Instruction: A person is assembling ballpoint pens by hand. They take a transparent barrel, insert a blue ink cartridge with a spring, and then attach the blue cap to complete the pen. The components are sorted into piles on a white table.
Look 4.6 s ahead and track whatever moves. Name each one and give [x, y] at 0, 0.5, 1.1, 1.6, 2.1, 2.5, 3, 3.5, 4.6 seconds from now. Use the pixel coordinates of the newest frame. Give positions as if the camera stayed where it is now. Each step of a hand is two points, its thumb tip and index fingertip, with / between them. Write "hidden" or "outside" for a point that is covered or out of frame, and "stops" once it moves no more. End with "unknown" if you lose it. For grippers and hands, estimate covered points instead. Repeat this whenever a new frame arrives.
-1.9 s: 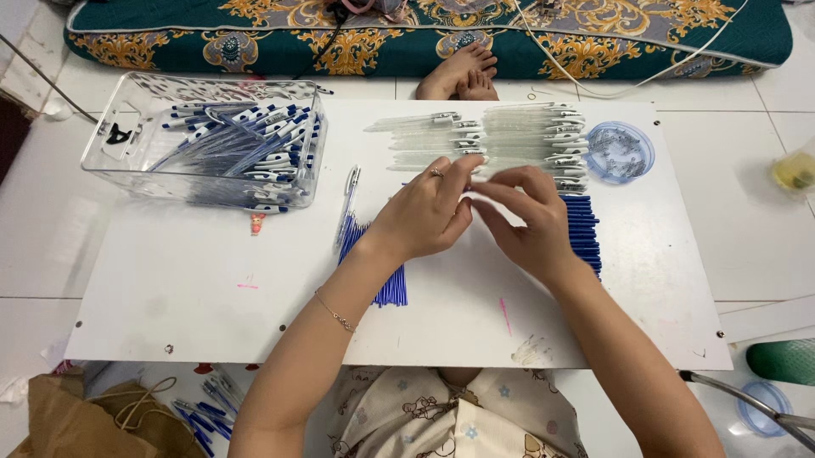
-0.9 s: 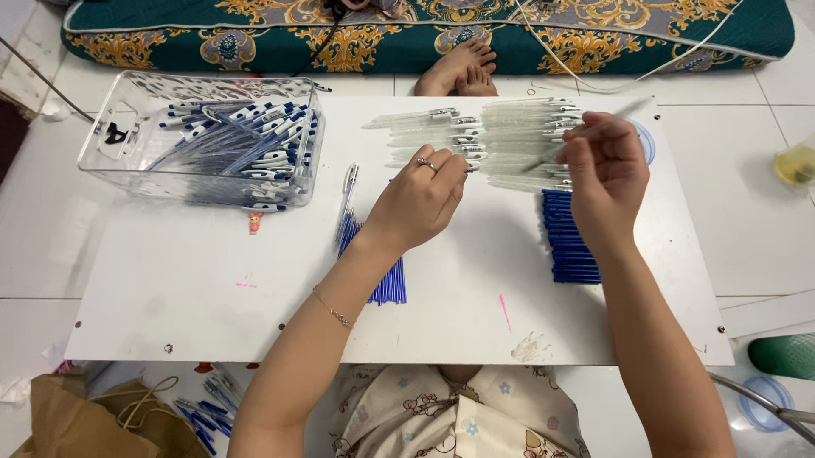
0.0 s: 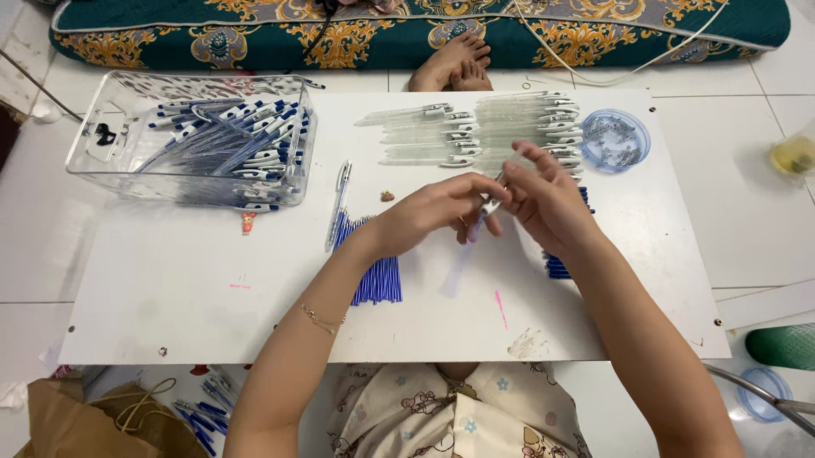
clear pen barrel with white clip: [492, 204] [434, 169] [426, 165] [433, 165] [435, 164] [439, 167] [451, 170] [455, 193] [455, 190]
blue ink cartridge: [463, 254] [401, 81] [443, 102] [437, 149] hidden hidden hidden hidden hidden
dark blue pen cap: hidden hidden hidden hidden hidden [572, 250] [565, 183] [528, 179] [525, 189]
left hand: [474, 200]/[510, 194] [428, 149]/[445, 139] [428, 143]/[447, 125] [436, 147]/[454, 138] [438, 150]/[453, 141] [439, 152]/[455, 142] [464, 171]/[480, 156] [477, 184]/[489, 179] [480, 196]/[481, 167]
right hand: [508, 167]/[514, 147] [581, 173]/[574, 170] [581, 221]/[571, 217] [582, 223]/[575, 223] [577, 252]/[573, 239] [577, 251]/[572, 248] [568, 185]/[549, 180] [528, 176]/[522, 172] [522, 185]/[522, 181]

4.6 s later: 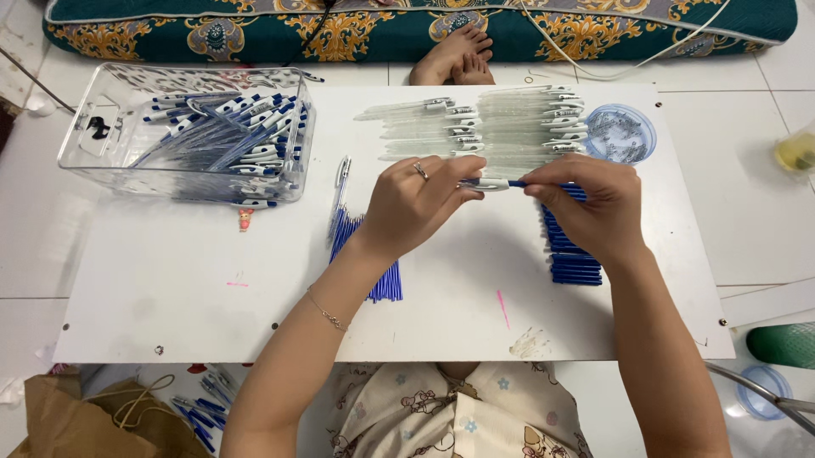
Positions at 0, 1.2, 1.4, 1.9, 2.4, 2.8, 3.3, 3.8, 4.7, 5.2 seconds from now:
clear pen barrel with white clip: [456, 186] [215, 124] hidden hidden hidden hidden hidden hidden hidden hidden
clear pen with white clip and blue ink: [339, 198] [339, 198] [339, 198] [331, 198] [325, 198] stops
blue ink cartridge: hidden hidden hidden hidden hidden hidden hidden [418, 209] [465, 208] [557, 104]
small metal spring: hidden [449, 186] [449, 186] [446, 185] [452, 183] [457, 181] [463, 179] [472, 189] [469, 194] [490, 183]
left hand: [481, 192]/[483, 162] [254, 116]/[262, 94] [322, 131]/[325, 125] [339, 188]/[332, 179] [324, 205]/[333, 204] [346, 217]/[356, 218] [372, 193]/[372, 182] [455, 199]/[464, 178] [487, 222]/[467, 186] [328, 222]/[335, 221]
right hand: [525, 181]/[524, 176] [488, 204]/[488, 192] [495, 197]/[489, 195] [452, 203]/[448, 196] [464, 196]/[458, 192] [472, 194]/[464, 191] [482, 184]/[465, 180] [482, 184]/[479, 189] [472, 215]/[466, 215] [536, 169]/[529, 159]

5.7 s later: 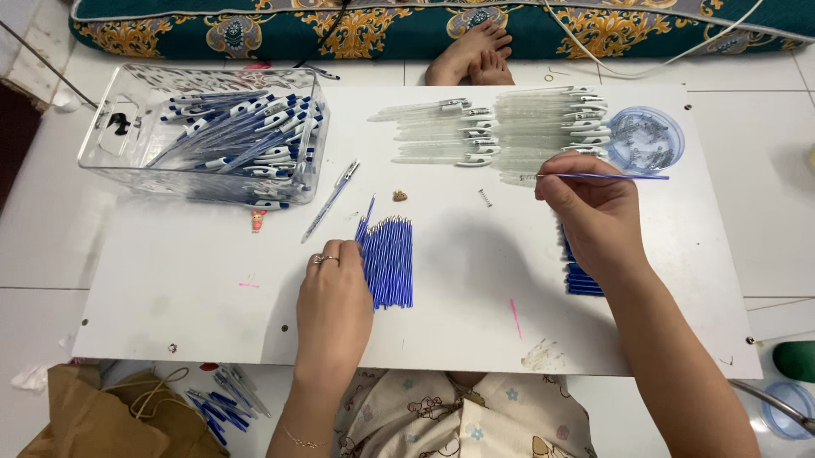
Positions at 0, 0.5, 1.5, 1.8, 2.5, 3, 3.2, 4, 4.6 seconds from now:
blue ink cartridge: [596, 176] [606, 165] [611, 145] [599, 147] hidden hidden hidden hidden hidden
clear pen barrel with white clip: [442, 162] [445, 163] [482, 188] [490, 195] [499, 191] [505, 199] [506, 200] [503, 192] [497, 189]
dark blue pen cap: hidden hidden hidden hidden [592, 279] [591, 278] [589, 278] [590, 187] [570, 192]
left hand: [351, 268]/[355, 256] [434, 170]/[453, 159] [479, 187]/[480, 186] [487, 192]/[493, 191] [494, 195]/[506, 187] [497, 205]/[511, 196] [496, 207]/[511, 197] [493, 188]/[515, 182] [494, 182]/[513, 175]
right hand: [545, 181]/[547, 170] [544, 170]/[546, 161] [546, 167]/[567, 149] [543, 170]/[539, 147] [597, 280]/[587, 273] [596, 278]/[593, 276] [599, 271]/[591, 275] [587, 185]/[581, 184] [554, 198]/[562, 179]

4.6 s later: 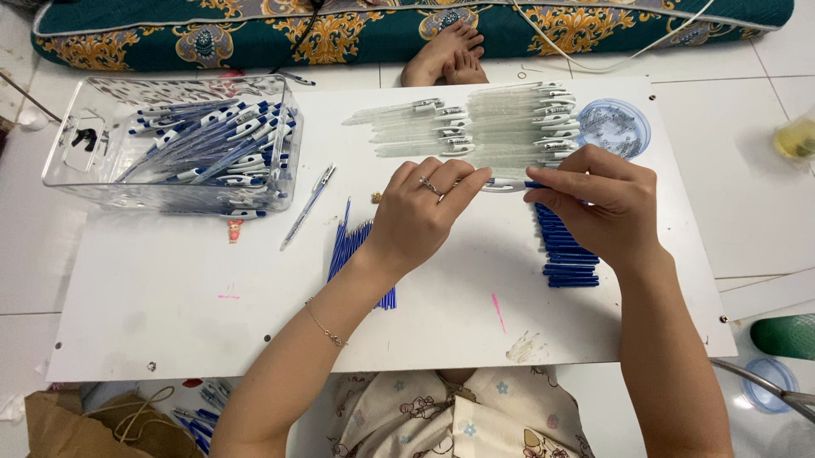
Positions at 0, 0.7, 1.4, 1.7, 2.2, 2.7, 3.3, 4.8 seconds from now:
clear pen barrel with white clip: [471, 186] [465, 188] [458, 194] [461, 194] [467, 198] [458, 184] [465, 192] [193, 133]
dark blue pen cap: [542, 184] [521, 189] [513, 196] [528, 196] [522, 201] [528, 182] [519, 193] hidden
left hand: [469, 179]/[486, 171] [466, 178]/[483, 173] [459, 180]/[473, 176] [464, 187]/[476, 185] [468, 189]/[476, 189] [455, 175]/[463, 177] [470, 192]/[478, 190] [246, 136]/[250, 134]
right hand: [528, 192]/[533, 172] [523, 185]/[522, 189] [517, 192]/[514, 191] [509, 202]/[516, 179] [513, 205]/[519, 197] [539, 184]/[535, 175] [519, 188]/[518, 191] [471, 201]/[466, 194]

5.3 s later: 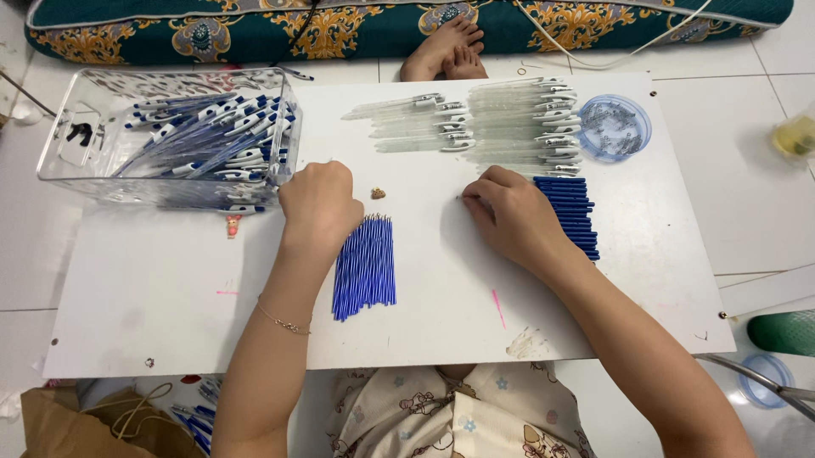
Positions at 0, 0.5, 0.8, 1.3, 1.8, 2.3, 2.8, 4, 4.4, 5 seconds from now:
small metal spring: [460, 197] [476, 188] [477, 191] [477, 194] hidden hidden hidden hidden hidden hidden
blue ink cartridge: [377, 216] [418, 207] [431, 209] [436, 212] [446, 218] [516, 158] [521, 152] [493, 162] hidden hidden
clear pen barrel with white clip: hidden hidden hidden hidden hidden [405, 106] [402, 106] [462, 181] [460, 185] [461, 194]
left hand: [333, 191]/[336, 200] [431, 187]/[437, 199] [443, 192]/[449, 207] [446, 197]/[452, 211] [425, 212]/[448, 186] [415, 103]/[413, 91] [412, 97]/[415, 97] [469, 184]/[494, 157] [464, 190]/[483, 168] [469, 196]/[485, 180]
right hand: [475, 200]/[470, 195] [486, 179]/[477, 184] [487, 180]/[480, 184] [487, 183]/[480, 187] [447, 226]/[443, 225] [522, 161]/[522, 163] [525, 160]/[527, 161] [556, 146]/[556, 122] [570, 208]/[554, 180] [577, 282]/[563, 278]

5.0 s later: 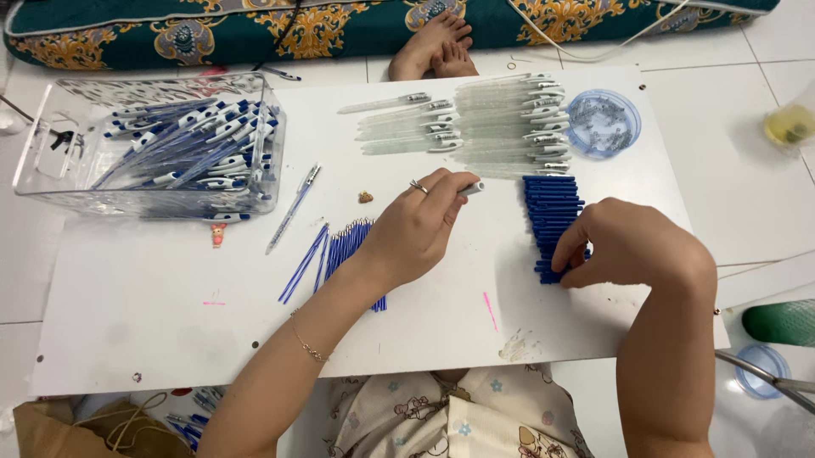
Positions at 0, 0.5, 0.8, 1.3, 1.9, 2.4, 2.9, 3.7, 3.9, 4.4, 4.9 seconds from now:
clear pen barrel with white clip: [450, 198] [447, 200] [448, 202] [449, 203] [449, 213] [434, 211] [437, 206] [171, 129] [159, 132] hidden hidden
dark blue pen cap: [564, 277] [560, 279] [560, 273] [552, 270] [523, 208] [504, 213] [516, 204] hidden hidden hidden hidden
left hand: [458, 199]/[474, 183] [458, 203]/[475, 186] [462, 206]/[477, 186] [464, 205]/[475, 189] [454, 213]/[480, 202] [471, 201]/[469, 208] [481, 207]/[476, 197] [205, 116]/[206, 112] [196, 121]/[195, 108] [311, 231]/[313, 237] [331, 236]/[315, 243]
right hand: [572, 283]/[558, 278] [564, 281]/[551, 277] [573, 277]/[563, 284] [555, 277]/[551, 277] [513, 209]/[516, 206] [509, 220]/[495, 211] [514, 205]/[515, 199] [469, 222]/[466, 210] [474, 217]/[467, 213] [497, 195]/[493, 192] [615, 137]/[613, 116]

